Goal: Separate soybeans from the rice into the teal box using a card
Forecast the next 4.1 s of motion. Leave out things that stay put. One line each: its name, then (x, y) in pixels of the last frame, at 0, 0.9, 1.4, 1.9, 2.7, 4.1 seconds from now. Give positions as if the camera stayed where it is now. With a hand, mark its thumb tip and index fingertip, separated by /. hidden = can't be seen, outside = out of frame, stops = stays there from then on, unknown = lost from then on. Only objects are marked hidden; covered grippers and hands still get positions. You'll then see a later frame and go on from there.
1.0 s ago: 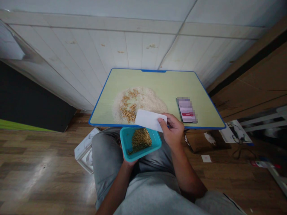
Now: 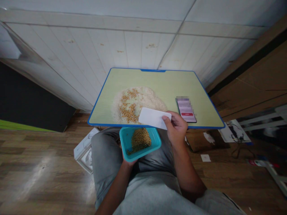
white card: (155, 118) (152, 119) (152, 120) (162, 113) (155, 108) (151, 113)
right hand: (163, 116)/(163, 115) (160, 117)/(160, 116) (160, 118)/(159, 117) (169, 112)/(170, 112) (163, 107)/(162, 106) (158, 110)/(158, 109)

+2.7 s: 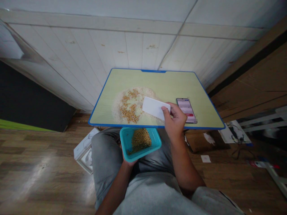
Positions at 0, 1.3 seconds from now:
white card: (156, 109) (152, 113)

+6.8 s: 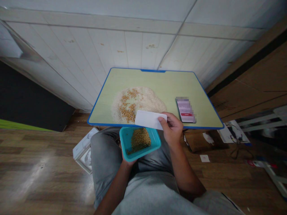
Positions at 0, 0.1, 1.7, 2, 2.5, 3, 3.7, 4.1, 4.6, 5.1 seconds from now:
white card: (151, 120) (153, 119) (151, 120) (158, 114) (154, 115) (154, 117) (157, 114) (159, 112) (160, 113) (162, 113)
right hand: (159, 117)/(159, 117) (161, 116)/(160, 116) (159, 118)/(159, 117) (166, 113)/(166, 112) (162, 114)/(162, 112) (162, 115)/(163, 114) (164, 113)/(165, 112) (167, 111)/(167, 111) (168, 113)/(168, 111) (170, 113)/(169, 113)

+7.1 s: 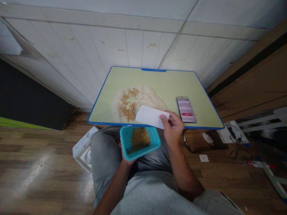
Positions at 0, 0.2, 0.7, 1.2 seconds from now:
white card: (152, 117) (155, 115) (146, 120) (160, 112)
right hand: (161, 115)/(161, 115) (163, 114)/(163, 114) (155, 118)/(154, 118) (168, 111)/(169, 111)

